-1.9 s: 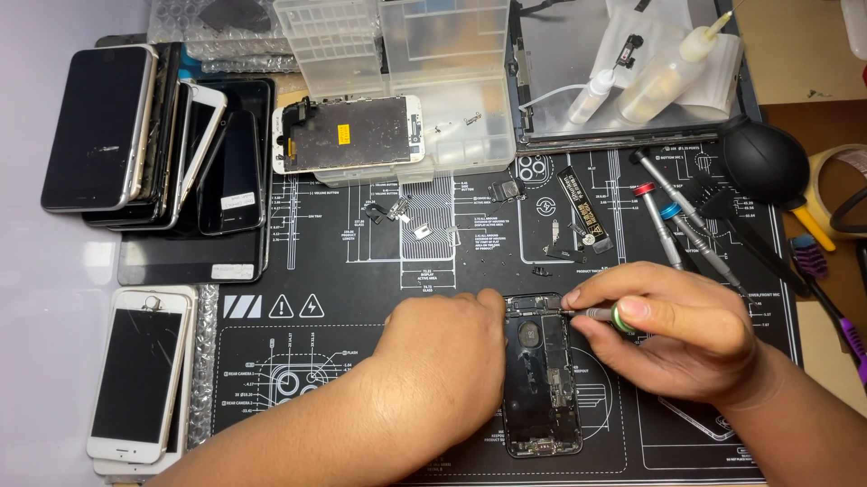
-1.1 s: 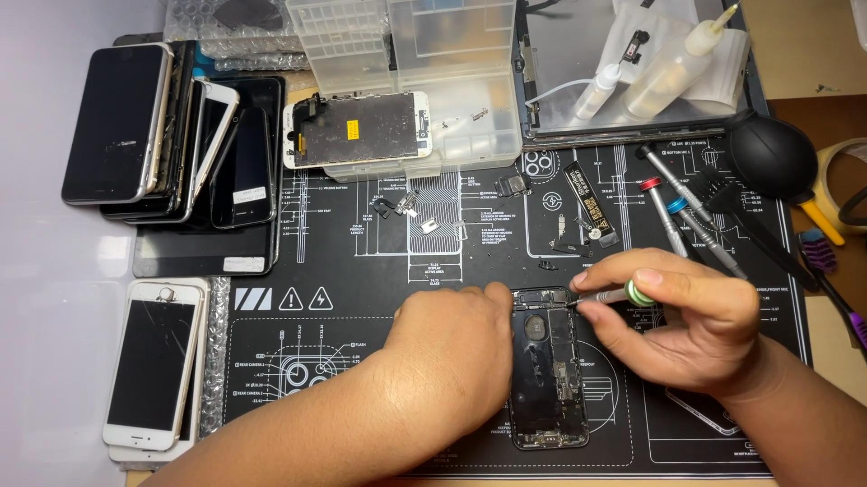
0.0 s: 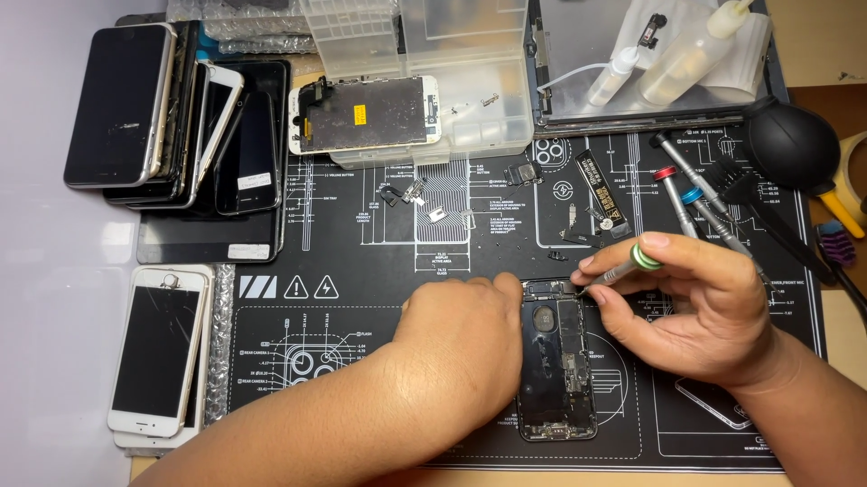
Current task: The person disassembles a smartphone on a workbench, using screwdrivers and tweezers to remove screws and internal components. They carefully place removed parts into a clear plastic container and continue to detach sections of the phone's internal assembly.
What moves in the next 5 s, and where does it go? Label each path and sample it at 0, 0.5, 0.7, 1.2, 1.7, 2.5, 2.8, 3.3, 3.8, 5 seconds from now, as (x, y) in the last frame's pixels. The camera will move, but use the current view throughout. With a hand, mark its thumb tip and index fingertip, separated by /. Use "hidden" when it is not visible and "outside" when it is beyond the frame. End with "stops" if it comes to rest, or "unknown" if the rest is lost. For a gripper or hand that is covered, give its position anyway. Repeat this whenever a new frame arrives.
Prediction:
green-capped precision screwdriver: (618, 273) (620, 269) (625, 268) (624, 265) (631, 253) (631, 244) (626, 247) (638, 246) (642, 244) (660, 241)
left hand: (494, 337)/(494, 312) (494, 338)/(493, 313) (496, 334)/(494, 313) (499, 328)/(495, 314) (500, 326)/(495, 312) (500, 326)/(497, 313) (501, 329)/(497, 313) (501, 329)/(498, 313) (502, 334)/(507, 303) (397, 313)/(425, 283)
right hand: (600, 297)/(647, 236) (604, 296)/(650, 229) (610, 292)/(664, 229) (610, 289)/(659, 220) (618, 271)/(683, 204) (617, 265)/(678, 200) (611, 272)/(669, 203) (630, 271)/(687, 194) (625, 265)/(699, 207) (631, 257)/(710, 195)

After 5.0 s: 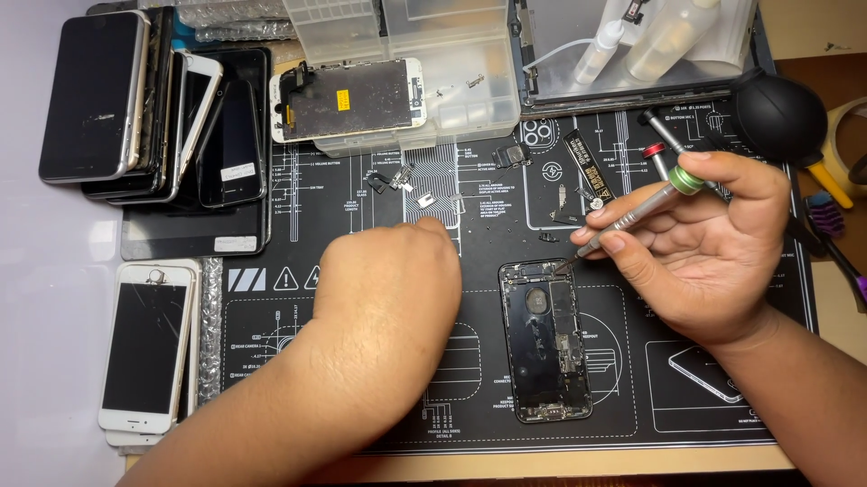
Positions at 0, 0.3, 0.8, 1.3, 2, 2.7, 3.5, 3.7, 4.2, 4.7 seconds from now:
green-capped precision screwdriver: (631, 218) (626, 220) (626, 219) (631, 217) (676, 180) (643, 193) (628, 205) stops
red-capped precision screwdriver: (661, 165) (661, 165) (661, 165) (661, 165) (661, 165) (661, 165) (720, 172) (671, 242) (613, 264) (611, 261)
left hand: (382, 305)/(410, 274) (389, 266)/(419, 258) (406, 256)/(432, 255) (431, 262)/(446, 266) (492, 359)/(477, 289) (487, 360)/(482, 291) (517, 361)/(500, 281) (508, 350)/(501, 284) stops
right hand: (613, 239)/(688, 172) (609, 240)/(680, 175) (606, 239)/(675, 175) (609, 237)/(678, 173) (668, 200)/(684, 174) (655, 205)/(669, 183) (738, 174)/(743, 162) (632, 246)/(712, 193) (596, 280)/(654, 232) (592, 279)/(644, 222)

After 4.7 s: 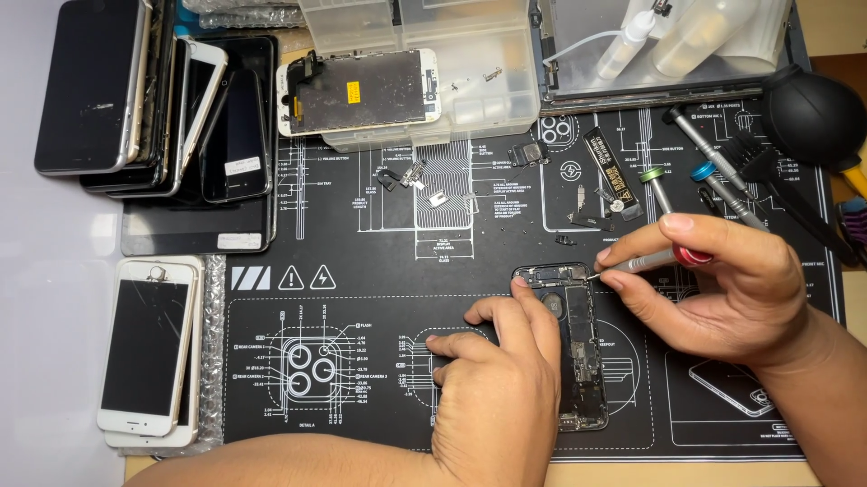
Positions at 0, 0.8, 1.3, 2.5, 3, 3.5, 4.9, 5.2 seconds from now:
red-capped precision screwdriver: (645, 262) (629, 276) (627, 275) (622, 278) (633, 290) (635, 282) (638, 281) (639, 276)
left hand: (518, 349)/(512, 282) (518, 348)/(513, 284) (524, 348)/(515, 284) (520, 350)/(513, 286) (561, 352)/(576, 272) (555, 341)/(575, 269) (559, 345)/(575, 270) (561, 345)/(577, 269)
right hand: (612, 279)/(672, 222) (611, 283)/(646, 250) (600, 290)/(646, 245) (615, 288)/(635, 248) (621, 308)/(660, 269) (616, 293)/(646, 263) (607, 300)/(655, 260) (598, 310)/(655, 248)

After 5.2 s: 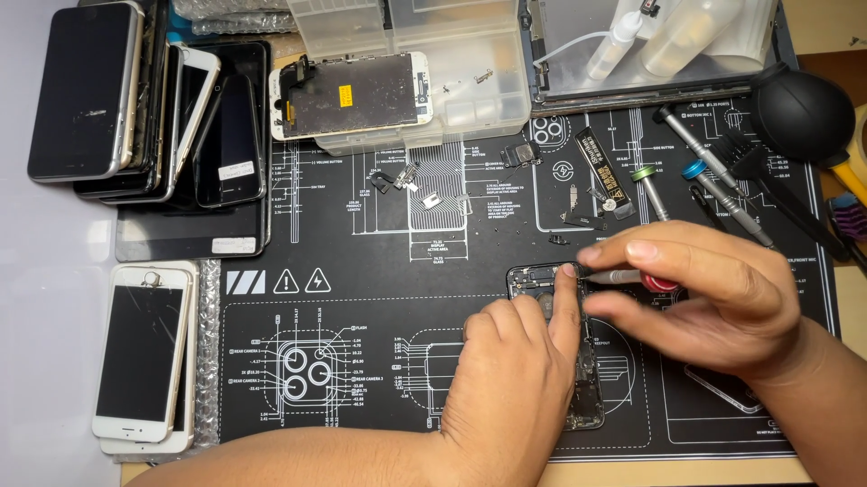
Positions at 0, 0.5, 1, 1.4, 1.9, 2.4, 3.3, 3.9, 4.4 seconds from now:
red-capped precision screwdriver: (620, 277) (623, 273) (635, 263) (664, 254) (689, 272) (691, 229) (602, 276) (607, 275) (603, 263)
opened black smartphone chassis: (555, 348) (556, 347) (556, 348) (556, 347) (585, 399) (585, 399) (553, 331) stops
left hand: (553, 346)/(568, 271) (558, 346)/(567, 270) (557, 346)/(568, 271) (560, 355)/(555, 303) (555, 286)/(558, 306) (571, 334)/(573, 367) (569, 352)/(562, 362) (577, 364)/(568, 369) (578, 363)/(571, 376)
right hand: (587, 311)/(639, 249) (622, 277)/(649, 232) (621, 274)/(664, 217) (648, 267)/(714, 204) (656, 280)/(757, 227) (690, 241)/(682, 177) (589, 280)/(577, 267) (582, 282)/(577, 270) (595, 279)/(583, 268)

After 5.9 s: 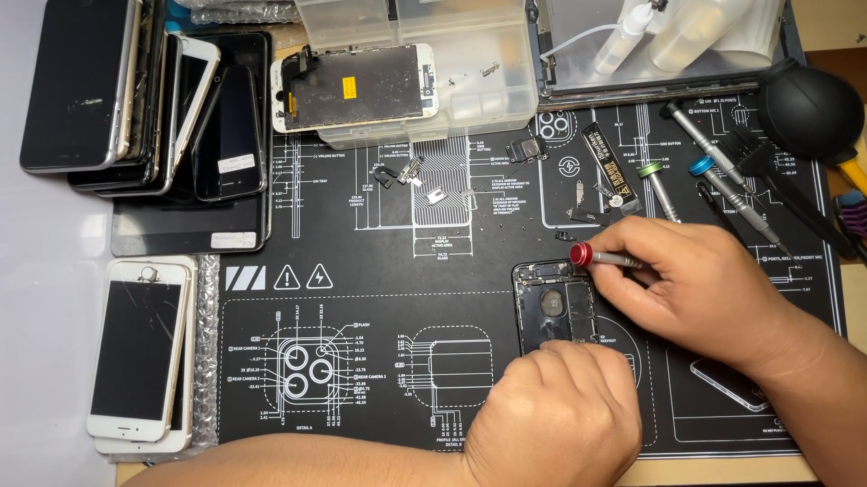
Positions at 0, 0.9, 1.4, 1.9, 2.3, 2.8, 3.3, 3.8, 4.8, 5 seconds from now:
red-capped precision screwdriver: (607, 258) (688, 252) (661, 258) (622, 261) (621, 266) (622, 266) (636, 256) (688, 234) (619, 312) (623, 349)
opened black smartphone chassis: (558, 331) (551, 366) stops
left hand: (584, 365)/(571, 363) (602, 247)/(584, 304) (493, 181)/(513, 203) (399, 101)/(420, 111) (412, 112)/(430, 125) (411, 119)/(426, 135) (414, 125)/(418, 129) (532, 274)/(544, 276) (509, 307)/(479, 304) (481, 358)/(492, 352)
right hand: (596, 267)/(591, 260) (630, 256)/(648, 247) (614, 263)/(612, 252) (584, 265)/(579, 257) (586, 268)/(580, 260) (588, 266)/(582, 261) (607, 251)/(596, 255) (713, 207)/(664, 210) (587, 318)/(608, 304) (612, 355)/(625, 353)

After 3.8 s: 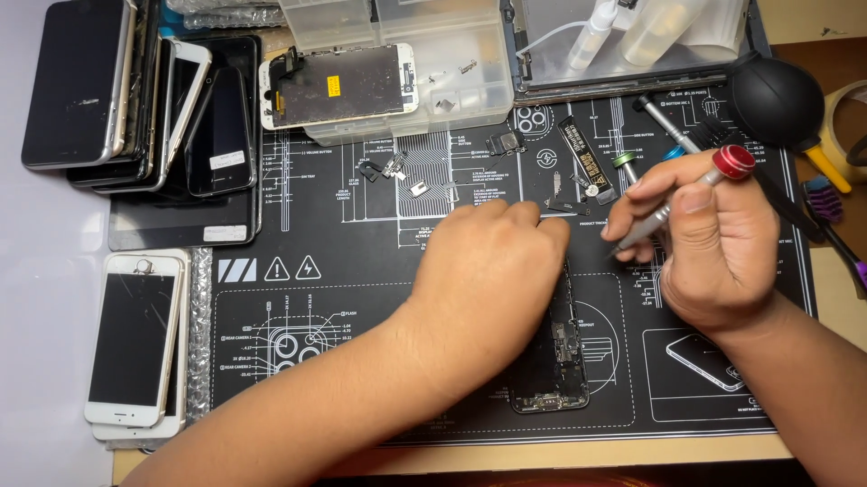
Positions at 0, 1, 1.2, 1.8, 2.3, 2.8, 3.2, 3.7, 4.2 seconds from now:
red-capped precision screwdriver: (667, 212) (607, 290) (612, 327) (614, 305) (591, 303) (572, 301) (564, 300) (594, 280) (604, 301)
opened black smartphone chassis: (553, 345) (546, 333) (545, 331) (538, 330) (538, 332) (540, 338) (542, 340) (542, 335) (544, 329)
left hand: (524, 258)/(535, 259) (504, 291)/(475, 288) (477, 339)/(488, 334) (471, 321)/(489, 314) (470, 324)/(491, 317) (477, 318)/(493, 314) (483, 319)/(499, 316) (476, 329)/(494, 317) (474, 326)/(494, 319)
right hand: (687, 185)/(645, 192) (577, 297)/(596, 283) (601, 333)/(615, 331) (598, 314)/(583, 307) (587, 314)/(582, 312) (591, 311)/(610, 308) (582, 310)/(599, 307) (580, 316)/(593, 299) (604, 318)/(625, 308)

